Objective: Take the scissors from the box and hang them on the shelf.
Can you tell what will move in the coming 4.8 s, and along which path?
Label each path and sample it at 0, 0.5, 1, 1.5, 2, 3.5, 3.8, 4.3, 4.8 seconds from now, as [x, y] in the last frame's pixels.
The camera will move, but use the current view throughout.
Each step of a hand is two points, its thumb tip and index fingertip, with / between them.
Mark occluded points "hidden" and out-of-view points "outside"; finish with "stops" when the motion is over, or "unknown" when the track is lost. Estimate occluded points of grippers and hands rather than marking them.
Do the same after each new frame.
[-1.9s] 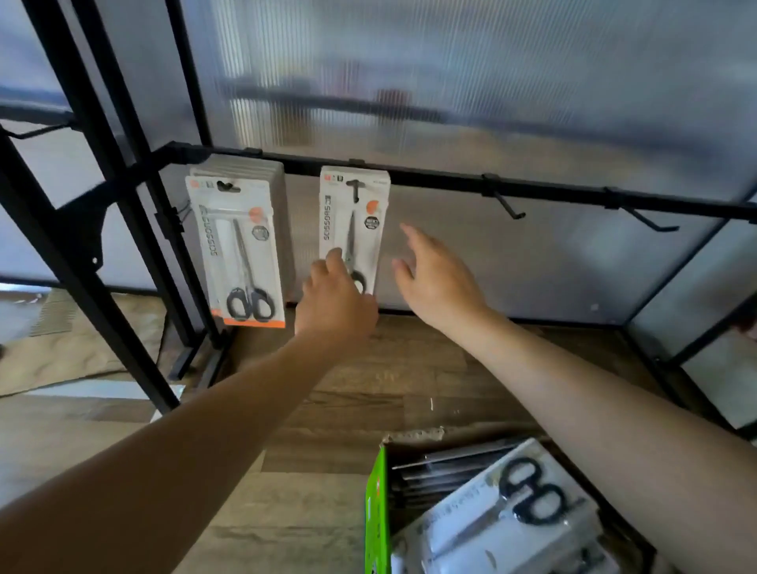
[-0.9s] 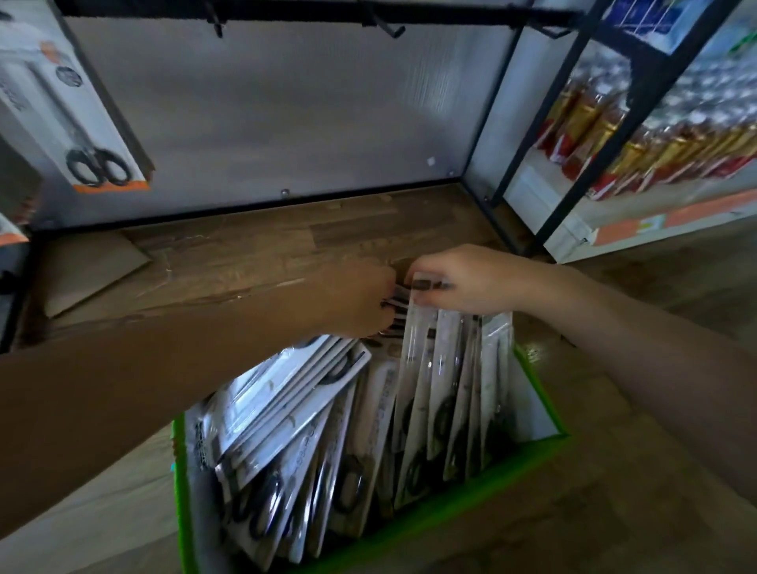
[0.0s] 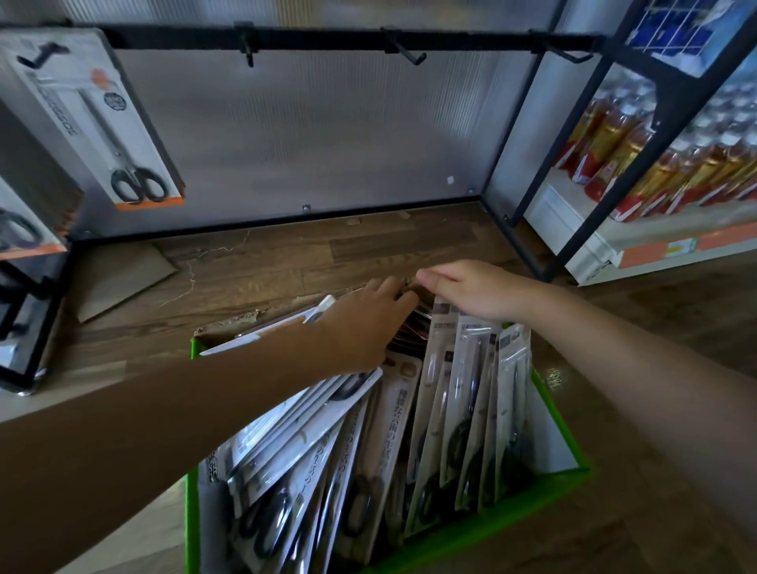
orange-trimmed scissors pack: hidden hidden hidden hidden hidden [163, 227] [165, 224] [136, 219] [7, 197]
orange-trimmed scissors pack: hidden hidden hidden hidden hidden hidden hidden [121, 241] outside
bunch of orange-trimmed scissors packs: [412, 322] [419, 301] [426, 310] [429, 273] [362, 233] [235, 261] [232, 259] [122, 266] outside
left hand: [390, 342]/[422, 288] [423, 316]/[427, 262] [420, 320]/[440, 282] [410, 283]/[412, 244] [345, 236]/[331, 192] [217, 256]/[238, 250] [207, 222]/[232, 233] [129, 215]/[175, 230] outside/[1, 200]
right hand: [415, 273]/[409, 278] [446, 248]/[431, 272] [450, 256]/[441, 269] [448, 235]/[438, 234] [367, 278]/[365, 201] [213, 161]/[264, 175] [204, 199]/[238, 190] [204, 192]/[191, 195] [76, 132]/[81, 112]

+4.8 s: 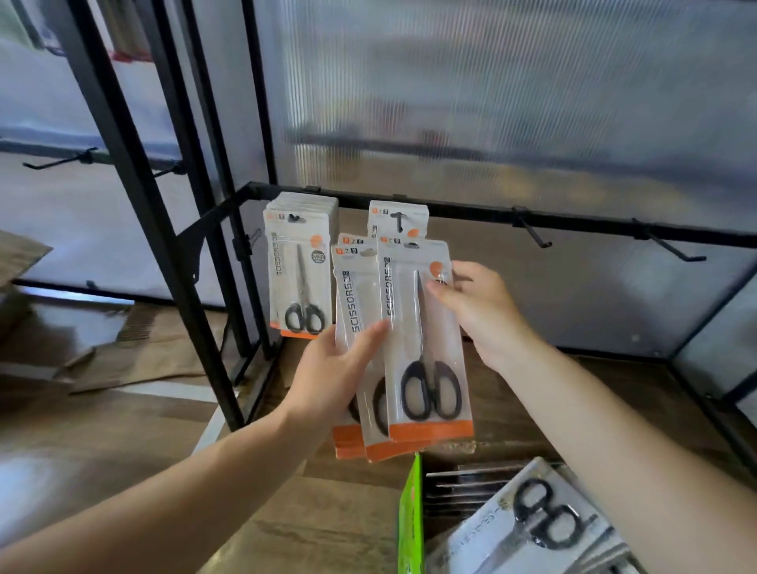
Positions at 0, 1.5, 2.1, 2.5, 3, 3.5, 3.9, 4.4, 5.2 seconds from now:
orange-trimmed scissors pack: [423, 340] [400, 258] [386, 213] [386, 213] hidden hidden hidden hidden hidden
orange-trimmed scissors pack: [367, 331] [296, 303] [338, 321] [376, 309] [366, 296] [370, 266] [375, 238] stops
orange-trimmed scissors pack: hidden hidden hidden [352, 318] [332, 323] [344, 321] [353, 328] [377, 337] [398, 329]
bunch of orange-trimmed scissors packs: [352, 349] [326, 337] [348, 346] [337, 337] [324, 331] [337, 334] [346, 341] [346, 339] [351, 346]
left hand: [383, 323]/[382, 325] [349, 310]/[349, 312] [372, 305]/[371, 303] [354, 303]/[354, 309] [327, 300]/[320, 319] [339, 304]/[333, 310] [347, 307]/[341, 312] [367, 311]/[364, 317] [348, 296]/[364, 307]
right hand: [425, 282]/[425, 267] [414, 244]/[425, 251] [372, 282]/[401, 247] [420, 259]/[427, 245] [422, 255]/[426, 240] [416, 240]/[423, 234] [423, 245]/[438, 242] [386, 293]/[401, 276] [421, 269]/[419, 270]

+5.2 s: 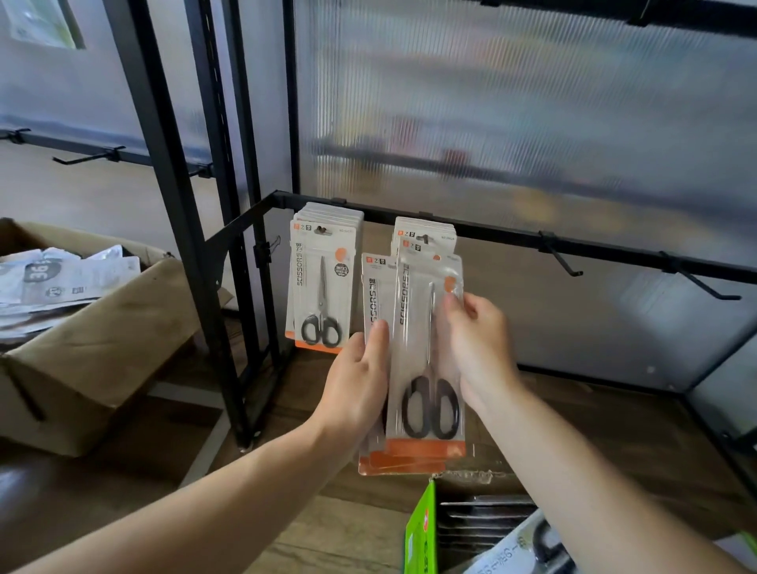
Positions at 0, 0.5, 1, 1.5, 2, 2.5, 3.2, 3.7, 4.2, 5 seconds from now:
orange-trimmed scissors pack: [426, 353] [434, 332] [428, 300] [426, 232] [426, 232] [426, 232] hidden hidden hidden hidden
orange-trimmed scissors pack: [378, 314] [367, 346] [378, 352] [391, 349] [432, 339] [433, 336] [428, 301] [427, 231] [427, 231] hidden
bunch of orange-trimmed scissors packs: [376, 367] [355, 358] [363, 357] [376, 361] [376, 343] [360, 341] [371, 338] [416, 338] [430, 331] [418, 291]
left hand: [377, 315]/[390, 326] [341, 310]/[340, 351] [355, 309]/[343, 352] [367, 306]/[355, 349] [376, 307]/[366, 346] [343, 300]/[338, 339] [352, 298]/[344, 337] [401, 297]/[393, 333] [413, 292]/[413, 326] [428, 338]/[420, 313]
right hand: [449, 291]/[447, 292] [451, 278]/[446, 277] [443, 265]/[448, 279] [428, 282]/[428, 295] [446, 282]/[448, 284] [448, 284]/[445, 288] [438, 267]/[450, 275] [457, 276]/[451, 285] [441, 291]/[444, 280] [424, 284]/[448, 277]

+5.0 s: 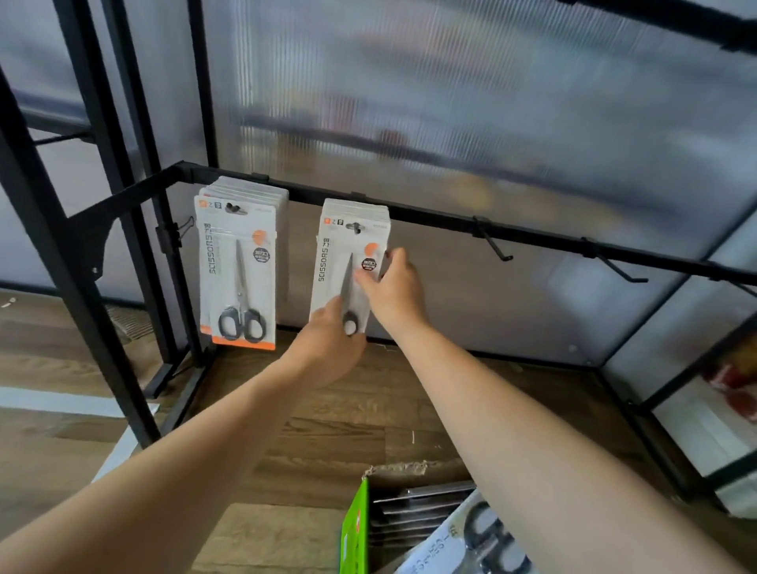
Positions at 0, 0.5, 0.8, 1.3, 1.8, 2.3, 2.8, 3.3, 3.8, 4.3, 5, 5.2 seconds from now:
beige scissors pack: hidden hidden hidden [532, 520] [517, 517] [534, 489] outside [560, 480] [552, 464] [526, 374] [515, 325] [508, 302]
beige scissors pack: hidden hidden hidden hidden hidden [493, 478] [542, 566] [494, 486] [470, 466] [441, 377] [433, 354] [442, 345]
beige scissors pack: [467, 542] [467, 542] [467, 542] [467, 542] outside outside outside outside outside hidden hidden hidden
left hand: [360, 328]/[352, 301] [442, 416]/[434, 375] [499, 504]/[487, 470] [456, 536]/[450, 480] outside/[451, 480] [435, 471]/[438, 461] [502, 512]/[499, 502] [449, 441]/[439, 378] [475, 409]/[491, 417] [467, 342]/[461, 339] [433, 309]/[425, 330] [442, 300]/[431, 322]
right hand: [356, 270]/[383, 262] [457, 413]/[450, 369] [528, 478]/[513, 441] [543, 506]/[522, 477] [530, 488]/[510, 476] [532, 472]/[529, 456] [521, 487]/[508, 487] [523, 451]/[512, 446] [517, 436]/[503, 425] [510, 317]/[507, 310] [517, 288]/[504, 288] [508, 267]/[502, 285]

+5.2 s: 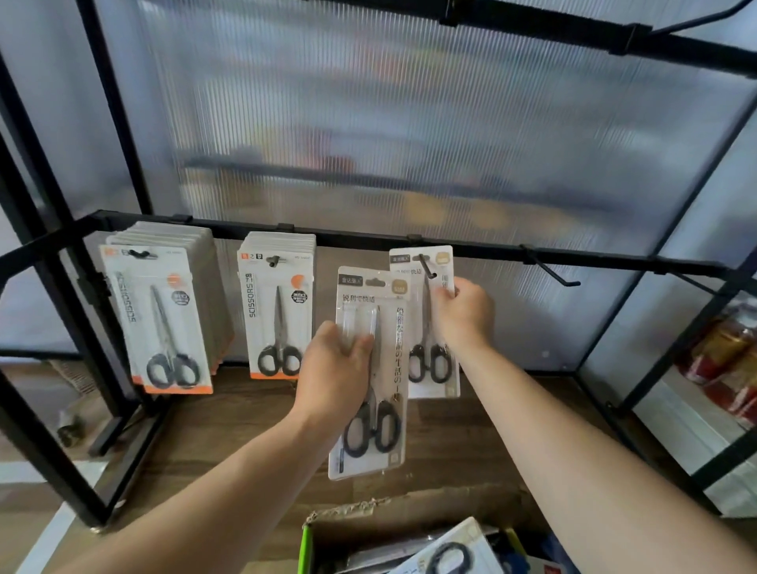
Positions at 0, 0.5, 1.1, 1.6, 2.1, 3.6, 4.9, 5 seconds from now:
beige scissors pack: [426, 322] [422, 260] [423, 247] [423, 247] hidden hidden hidden hidden
beige scissors pack: [370, 373] [394, 364] [429, 359] [418, 320] [410, 294] stops
beige scissors pack: hidden hidden hidden hidden hidden outside [488, 533] [484, 510]
bunch of beige scissors packs: [438, 553] [438, 553] [438, 553] [438, 553] [438, 553] outside [478, 560] [472, 543]
left hand: [361, 326]/[349, 351] [385, 320]/[371, 344] [422, 313]/[419, 328] [417, 318]/[397, 292] [406, 382]/[397, 330] outside [402, 472]/[377, 459] [381, 457]/[352, 461]
right hand: [442, 283]/[437, 302] [444, 268]/[444, 289] [446, 297]/[444, 267] [433, 276]/[440, 287] [446, 305]/[460, 293] [467, 537]/[469, 547] [529, 498]/[523, 461] [526, 486]/[527, 452]

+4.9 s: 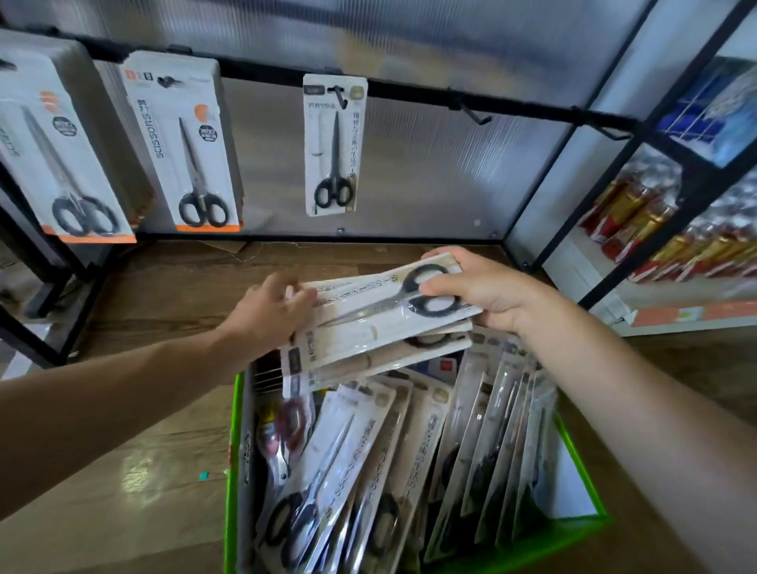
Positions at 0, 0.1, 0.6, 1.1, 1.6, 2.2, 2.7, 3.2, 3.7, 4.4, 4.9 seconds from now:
beige scissors pack: [378, 312] [378, 299] [336, 252] [323, 287] [322, 281] [329, 235] [335, 161] [323, 148] [313, 73] stops
beige scissors pack: hidden hidden hidden hidden hidden [294, 274] [275, 220] [284, 209] [284, 214] [338, 216] [354, 192]
bunch of beige scissors packs: [378, 343] [375, 334] [345, 288] [327, 310] [311, 312] [272, 268] [243, 209] [245, 196] [244, 199] [277, 211] [280, 213]
left hand: [317, 285]/[301, 286] [300, 277]/[280, 290] [341, 259]/[349, 263] [337, 284]/[327, 267] [325, 256]/[325, 262] [317, 248]/[302, 232] [280, 193]/[255, 180] [291, 189]/[265, 173] [290, 190]/[266, 178] [303, 166]/[297, 169] [274, 167]/[252, 189]
right hand: [420, 296]/[418, 269] [419, 288]/[422, 262] [387, 263]/[410, 236] [366, 262]/[365, 258] [322, 271]/[342, 278] [333, 199]/[363, 166] [347, 142]/[381, 97] [333, 129]/[367, 93] [351, 123]/[381, 110] [326, 162]/[336, 150] [339, 138]/[352, 127]

